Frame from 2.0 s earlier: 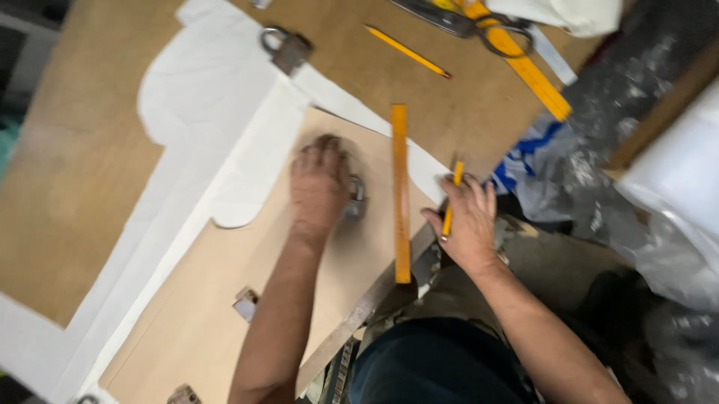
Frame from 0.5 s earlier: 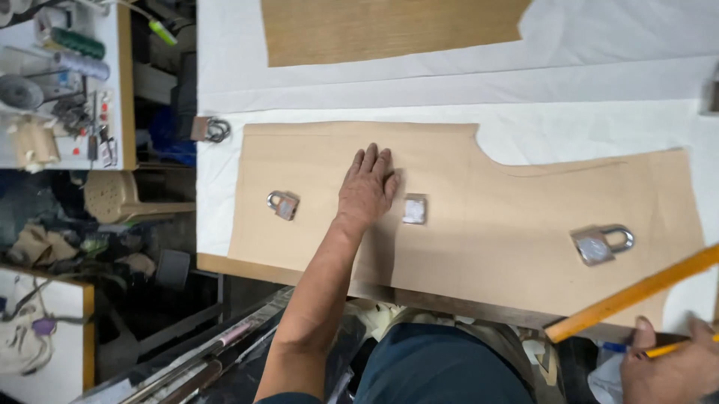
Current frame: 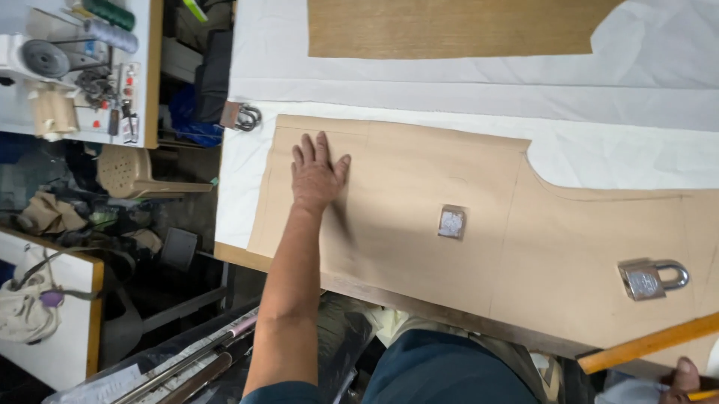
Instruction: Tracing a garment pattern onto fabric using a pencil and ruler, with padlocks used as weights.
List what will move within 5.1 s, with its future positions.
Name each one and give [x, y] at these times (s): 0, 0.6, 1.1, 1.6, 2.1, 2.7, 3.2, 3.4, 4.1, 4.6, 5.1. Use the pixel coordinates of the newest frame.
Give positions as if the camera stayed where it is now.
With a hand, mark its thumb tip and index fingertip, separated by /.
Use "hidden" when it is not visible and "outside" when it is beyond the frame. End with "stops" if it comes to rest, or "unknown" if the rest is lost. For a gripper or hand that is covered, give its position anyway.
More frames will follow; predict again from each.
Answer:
orange plastic ruler: [668, 338] [668, 338] [668, 338] [668, 338] [700, 312] [698, 309] [695, 309] [694, 309] [695, 308] [687, 317] [682, 326]
yellow pencil: outside [716, 394] outside outside outside outside outside outside outside outside outside
left hand: [349, 157]/[321, 136] [310, 153]/[300, 141] [330, 161]/[323, 146] [638, 337]/[686, 308] [666, 335]/outside [660, 324]/outside [656, 323]/outside [654, 322]/outside [656, 323]/outside [651, 339]/[712, 312] [650, 351]/[708, 318]

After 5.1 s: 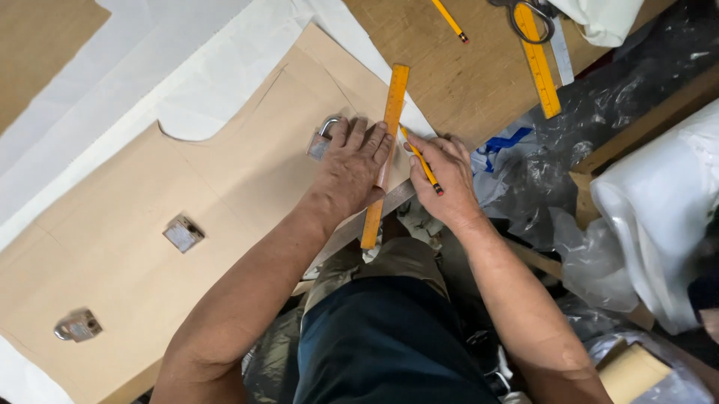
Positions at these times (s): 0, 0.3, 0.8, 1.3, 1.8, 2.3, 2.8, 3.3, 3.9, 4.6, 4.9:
orange plastic ruler: [384, 157] [386, 159] [392, 167] [401, 173] [408, 175] [411, 176] [414, 175] [407, 177] [412, 173] [414, 187] [310, 236]
yellow pencil: [421, 158] [423, 163] [426, 163] [429, 162] [434, 165] [440, 172] [445, 176] [448, 177] [448, 182] [472, 226] [384, 261]
left hand: [381, 194]/[388, 138] [384, 197]/[388, 140] [399, 204]/[392, 149] [413, 208]/[397, 156] [425, 207]/[402, 160] [433, 207]/[405, 161] [438, 205]/[405, 161] [432, 207]/[399, 163] [434, 204]/[402, 160] [415, 213]/[394, 179] [315, 285]/[315, 263]
right hand: [414, 160]/[409, 137] [416, 163]/[408, 142] [418, 165]/[407, 145] [421, 164]/[409, 147] [426, 171]/[413, 155] [432, 177]/[418, 163] [434, 181]/[420, 166] [438, 183]/[422, 166] [440, 190]/[424, 172] [442, 231]/[448, 220] [362, 267]/[363, 268]

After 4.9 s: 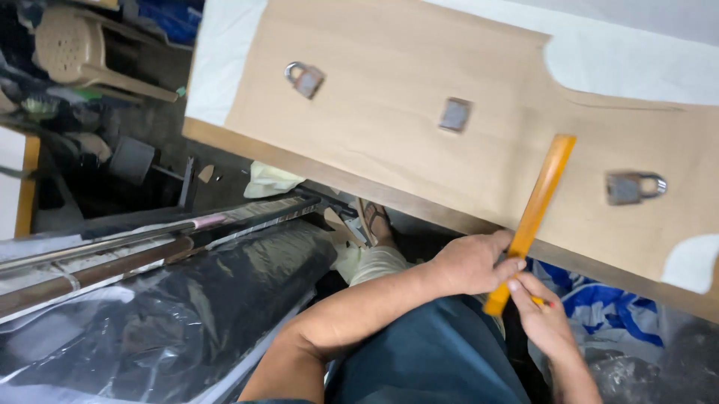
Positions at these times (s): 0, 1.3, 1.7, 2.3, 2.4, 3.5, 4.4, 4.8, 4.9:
orange plastic ruler: [530, 224] [268, 45] [272, 51] [271, 41] [270, 39] stops
yellow pencil: [537, 301] [348, 98] [241, 77] [227, 60] [229, 62] [245, 46] [250, 22] stops
left hand: [520, 260]/[516, 244] [260, 79]/[268, 75] [211, 35]/[221, 45] [191, 40]/[202, 45] [193, 41]/[205, 46] [212, 14]/[224, 25] outside stops
right hand: [512, 283]/[504, 284] [314, 87]/[316, 106] [249, 73]/[266, 54] [258, 63]/[282, 8] stops

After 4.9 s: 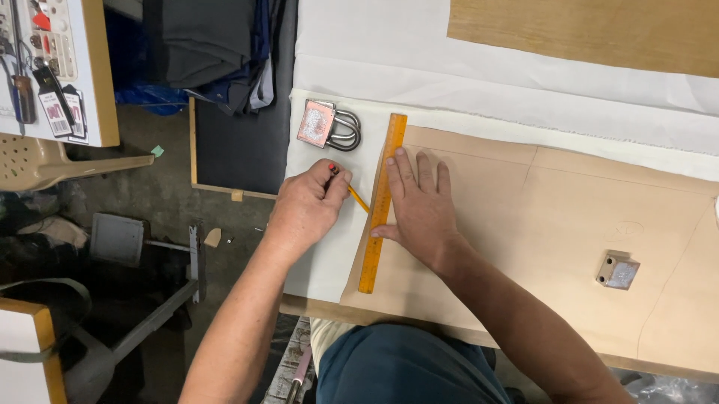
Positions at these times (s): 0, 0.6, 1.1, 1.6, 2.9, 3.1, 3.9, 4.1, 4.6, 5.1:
orange plastic ruler: [382, 203] [383, 204] [380, 222] [375, 238] [376, 240] [376, 238] [442, 191] [439, 193] [443, 174] hidden
yellow pencil: [353, 192] [380, 72] [318, 204] [339, 223] [329, 360] [323, 334] [418, 196] [418, 196] [418, 196] hidden
left hand: [343, 175]/[345, 186] [375, 59]/[367, 68] [293, 220]/[297, 215] [319, 240]/[322, 231] [313, 374]/[313, 380] [299, 369]/[314, 344] [281, 277]/[263, 268] [288, 274]/[279, 277] [265, 259]/[277, 261] [94, 302]/[88, 294]
right hand: [373, 234]/[391, 164] [374, 232]/[392, 162] [372, 254]/[388, 184] [364, 275]/[381, 205] [364, 275]/[382, 205] [364, 273]/[382, 204] [421, 217]/[475, 167] [420, 214]/[475, 164] [422, 192]/[482, 143] [364, 146]/[386, 118]

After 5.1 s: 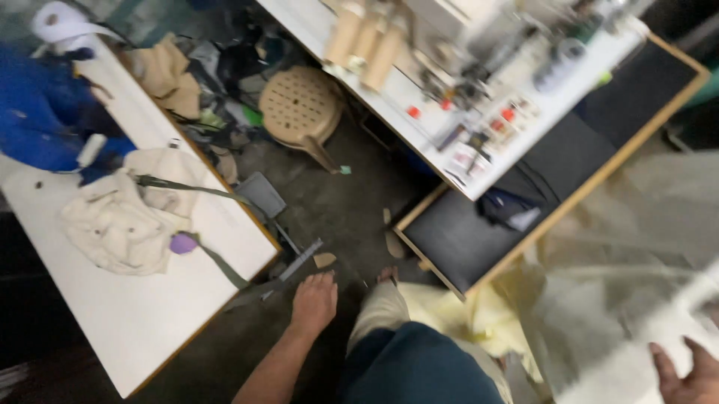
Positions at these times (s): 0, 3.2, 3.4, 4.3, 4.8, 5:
black smartphone: hidden outside outside [358, 46] [402, 61] [404, 71]
left hand: [333, 286]/[331, 275] outside unknown

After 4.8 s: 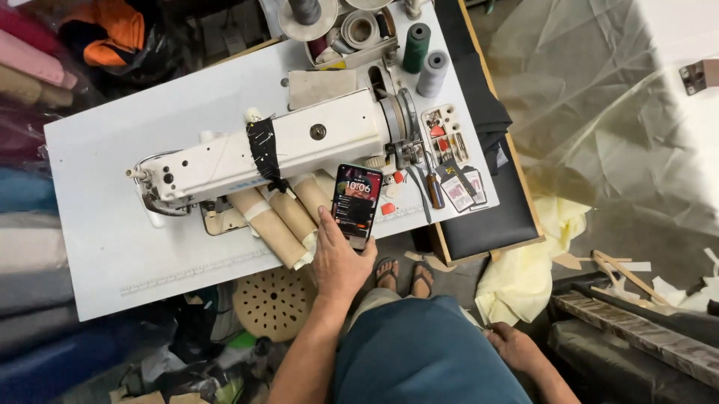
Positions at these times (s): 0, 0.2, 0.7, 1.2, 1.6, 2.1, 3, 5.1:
black smartphone: [355, 206] [365, 209] [435, 212] [478, 221] [487, 212] [525, 197] [586, 182] hidden
left hand: [372, 240]/[319, 210] [380, 242]/[330, 209] [452, 243]/[400, 217] [495, 262]/[457, 227] [502, 246]/[456, 216] [548, 227]/[493, 208] [626, 199]/[558, 200] [529, 200]/[502, 192]
right hand: [485, 329]/[491, 328] [492, 318]/[498, 314] [582, 341]/[585, 339] [657, 342]/[658, 346] [657, 324]/[656, 325] [713, 288]/[706, 295] outside outside

